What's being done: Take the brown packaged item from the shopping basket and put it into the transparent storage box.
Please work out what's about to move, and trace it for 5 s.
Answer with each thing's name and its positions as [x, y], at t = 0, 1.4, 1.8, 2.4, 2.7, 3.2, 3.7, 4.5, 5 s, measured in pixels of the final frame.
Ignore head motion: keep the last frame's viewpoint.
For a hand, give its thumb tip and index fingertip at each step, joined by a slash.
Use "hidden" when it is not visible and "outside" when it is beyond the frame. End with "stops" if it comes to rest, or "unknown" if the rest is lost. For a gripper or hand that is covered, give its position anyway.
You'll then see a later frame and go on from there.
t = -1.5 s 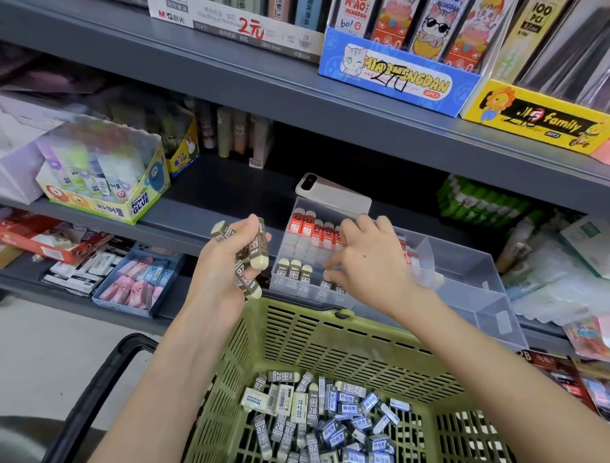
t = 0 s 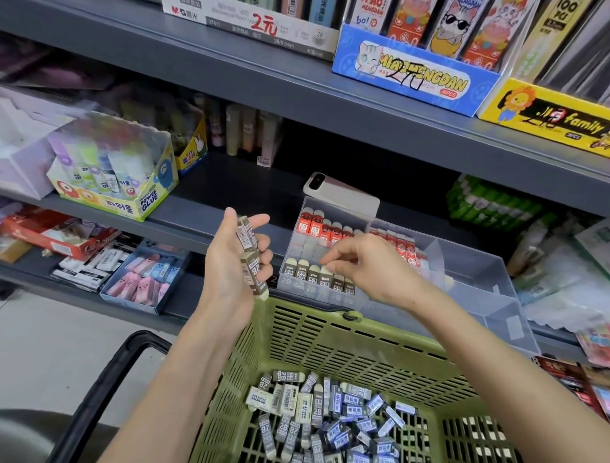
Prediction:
brown 2B eraser: hidden [260, 257] [266, 249] [325, 236] [311, 266] [303, 267] stops
left hand: [235, 210]/[271, 219] [253, 239]/[252, 214] [259, 228]/[257, 216] [276, 226]/[287, 216] [283, 238]/[292, 231] [289, 254]/[296, 235] [252, 348]/[255, 315] [242, 366]/[253, 338] [325, 391]/[337, 389]
right hand: [321, 264]/[315, 265] [294, 260]/[300, 238] [289, 269]/[292, 268] [330, 221]/[328, 219] [312, 250]/[309, 250] [311, 257]/[307, 262] [299, 436]/[298, 412] [276, 442]/[280, 408] [298, 430]/[300, 407]

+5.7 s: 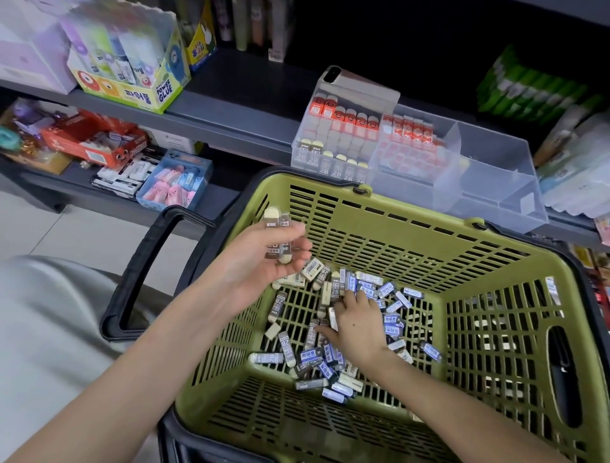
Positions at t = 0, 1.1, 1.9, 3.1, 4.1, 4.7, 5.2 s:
bunch of brown 2B erasers: [277, 235] [274, 239] [293, 262] [261, 236] [288, 153] [257, 107] [249, 108]
brown 2B eraser: hidden hidden hidden hidden [389, 176] [352, 120] [329, 125]
brown 2B eraser: hidden hidden hidden hidden [346, 159] [304, 84] [298, 79]
left hand: [307, 228]/[309, 233] [302, 234]/[305, 234] [333, 251]/[324, 250] [284, 204]/[289, 211] [330, 163]/[309, 153] [285, 94]/[277, 92] [279, 88]/[268, 89]
right hand: [316, 328]/[341, 316] [293, 340]/[313, 330] [309, 270]/[312, 265] [279, 306]/[281, 292] [365, 173]/[381, 134] [340, 144]/[354, 143] [322, 149]/[330, 136]

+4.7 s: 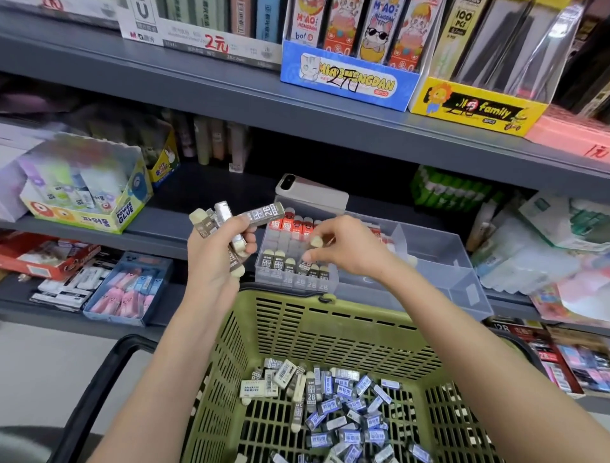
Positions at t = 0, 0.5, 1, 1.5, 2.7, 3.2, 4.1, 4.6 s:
bunch of brown 2B erasers: [219, 234] [211, 239] [220, 241] [235, 243] [247, 253] [248, 254] [245, 254] [257, 269]
brown 2B eraser: [309, 256] [289, 258] [285, 262] stops
brown 2B eraser: [263, 214] [257, 213] [266, 220] [307, 243] hidden [298, 266] stops
brown 2B eraser: hidden hidden hidden hidden [271, 255] [313, 239] [323, 269] hidden
brown 2B eraser: hidden hidden hidden hidden hidden [254, 247] [249, 246] [270, 260]
left hand: [246, 220]/[238, 220] [240, 220]/[229, 220] [251, 226]/[240, 226] [272, 221]/[264, 228] [237, 204]/[283, 231] [240, 207]/[264, 231] [235, 206]/[259, 231] [255, 208]/[295, 235]
right hand: [300, 256]/[313, 255] [284, 260]/[290, 249] [297, 215]/[288, 226] [302, 240]/[300, 229] [269, 263]/[276, 242] [312, 232]/[301, 226] [310, 262]/[292, 239] [259, 250]/[263, 230]

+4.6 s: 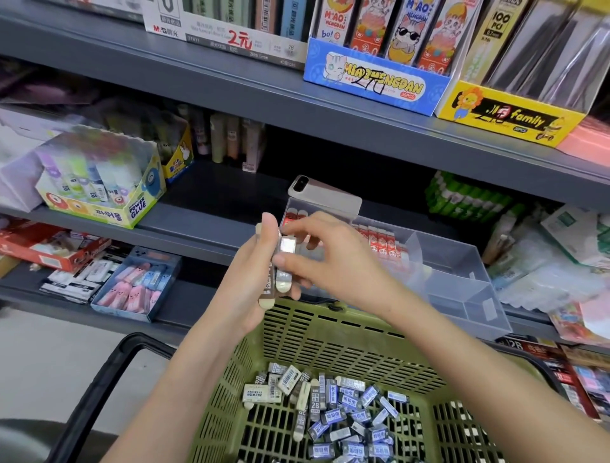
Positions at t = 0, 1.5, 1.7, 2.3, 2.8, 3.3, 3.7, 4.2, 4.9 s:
bunch of brown 2B erasers: [270, 272] [250, 255] [256, 256] [240, 257] [231, 257] [240, 248] hidden hidden hidden
brown 2B eraser: [285, 264] [336, 276] stops
brown 2B eraser: hidden hidden hidden [301, 216] [284, 255] [278, 257] stops
brown 2B eraser: hidden hidden hidden hidden hidden hidden [263, 234] [298, 260] [294, 261]
brown 2B eraser: hidden hidden hidden hidden hidden hidden hidden [241, 265] [274, 254]
left hand: [271, 210]/[310, 239] [251, 210]/[267, 234] [244, 209]/[279, 236] [224, 209]/[266, 240] [225, 226]/[238, 227] [237, 212]/[250, 218] [259, 219]/[260, 231] [240, 233]/[248, 226] [270, 227]/[291, 220]
right hand: [273, 254]/[277, 232] [323, 262]/[325, 257] [322, 260]/[334, 265] [301, 200]/[299, 199] [281, 247]/[289, 260] [276, 248]/[281, 246] [282, 213]/[276, 225] [304, 250]/[299, 256] [262, 261]/[269, 252]

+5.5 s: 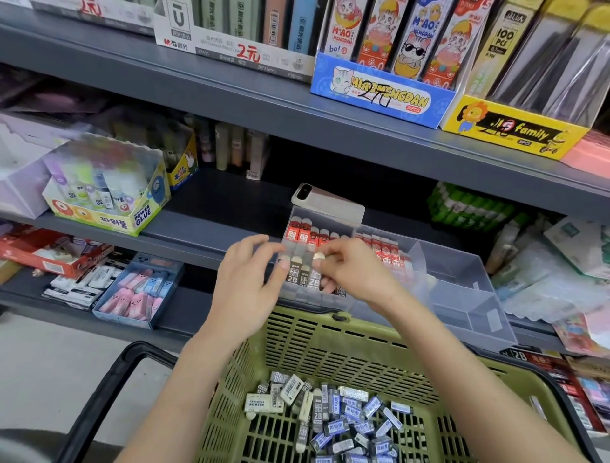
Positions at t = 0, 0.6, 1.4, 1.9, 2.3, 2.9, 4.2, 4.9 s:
bunch of brown 2B erasers: hidden hidden [301, 403] [272, 377] [272, 370] [275, 393] [252, 374] [237, 355]
left hand: [282, 258]/[283, 243] [277, 293]/[282, 263] [320, 415]/[312, 392] [284, 368]/[292, 367] [286, 359]/[294, 359] [312, 386]/[296, 382] [289, 359]/[279, 347] [255, 327]/[261, 322]
right hand: [314, 261]/[312, 260] [332, 332]/[327, 329] [297, 441]/[316, 368] [290, 445]/[319, 391] [286, 443]/[311, 391] [303, 432]/[313, 409] [300, 392]/[306, 397] [259, 447]/[255, 405]

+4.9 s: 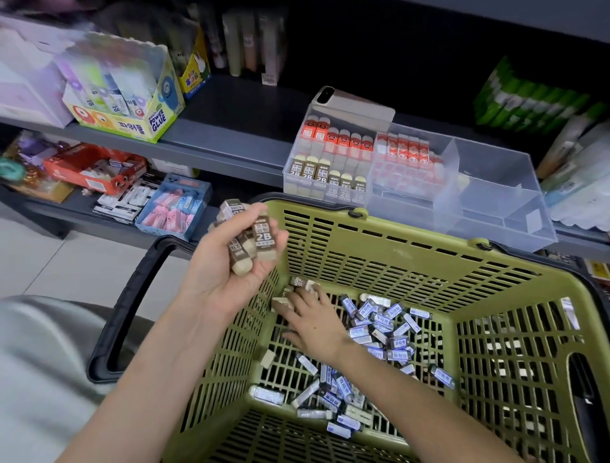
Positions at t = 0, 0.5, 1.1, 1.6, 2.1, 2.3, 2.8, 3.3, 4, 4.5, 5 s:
bunch of brown 2B erasers: [248, 237] [238, 233] [235, 233] [248, 238] [276, 216] [271, 172] [252, 144] [256, 144] [262, 147] [265, 153] [271, 156]
brown 2B eraser: hidden hidden hidden [296, 303] [340, 225] [373, 158] [342, 178] [334, 180] [333, 173] stops
brown 2B eraser: hidden hidden [286, 314] [285, 302] [320, 241] [321, 190] [297, 152] [304, 155] [355, 168] [347, 177] [348, 177]
left hand: [263, 211]/[271, 210] [255, 210]/[264, 196] [254, 216]/[267, 196] [285, 229]/[277, 215] [322, 216]/[307, 199] [312, 166]/[295, 158] [284, 129]/[270, 126] [291, 131]/[275, 125] [293, 130]/[281, 126] [280, 123]/[286, 129] [282, 124]/[293, 131]
right hand: [284, 335]/[280, 303] [298, 296]/[297, 277] [293, 308]/[294, 296] [286, 307]/[303, 318] [324, 235]/[317, 242] [357, 171]/[372, 156] [336, 182]/[339, 153] [327, 170]/[326, 156] [346, 159]/[355, 147] [340, 159]/[344, 158] [339, 136]/[347, 166]

